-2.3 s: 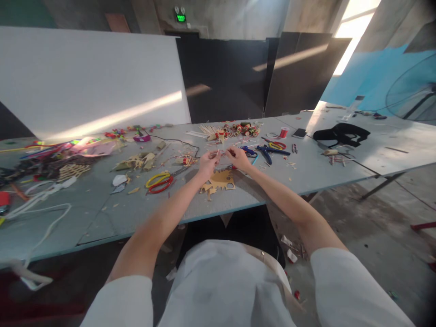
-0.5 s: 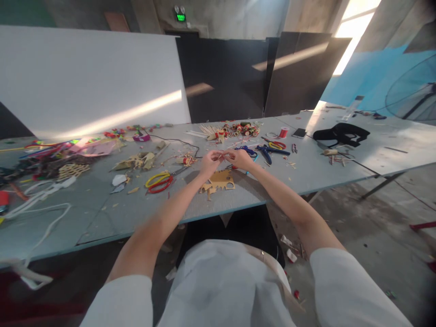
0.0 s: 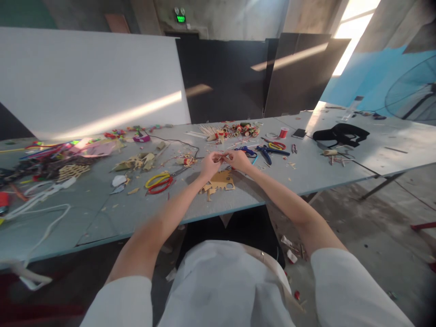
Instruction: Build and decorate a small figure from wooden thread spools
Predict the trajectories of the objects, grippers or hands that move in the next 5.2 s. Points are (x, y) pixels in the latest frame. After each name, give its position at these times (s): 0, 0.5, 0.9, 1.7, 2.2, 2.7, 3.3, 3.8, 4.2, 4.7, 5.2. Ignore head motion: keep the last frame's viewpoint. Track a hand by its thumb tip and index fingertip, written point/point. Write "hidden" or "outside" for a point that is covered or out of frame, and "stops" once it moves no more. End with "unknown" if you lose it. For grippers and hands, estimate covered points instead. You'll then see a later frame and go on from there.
left hand: (226, 161)/(222, 157) (223, 160)/(222, 157) (222, 157)/(221, 156) (223, 153)/(219, 155) (220, 152)/(218, 154) (220, 153)/(218, 154) (219, 152)/(218, 153) (219, 152)/(218, 152) stops

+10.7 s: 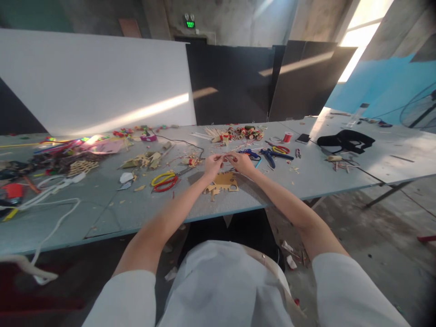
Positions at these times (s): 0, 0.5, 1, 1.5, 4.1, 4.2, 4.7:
left hand: (226, 155)/(225, 159) (225, 153)/(224, 158) (225, 153)/(223, 157) (224, 153)/(221, 155) (220, 150)/(218, 154) (221, 150)/(219, 153) (228, 154)/(225, 155)

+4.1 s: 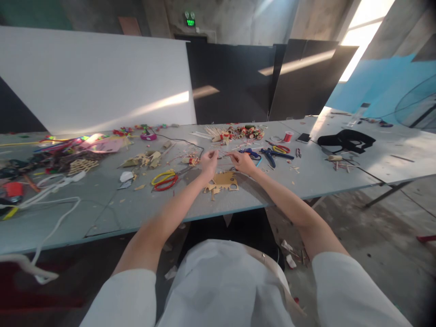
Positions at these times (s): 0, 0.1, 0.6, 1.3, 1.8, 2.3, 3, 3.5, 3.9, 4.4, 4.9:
left hand: (221, 149)/(218, 153) (221, 150)/(219, 152) (229, 153)/(225, 154) stops

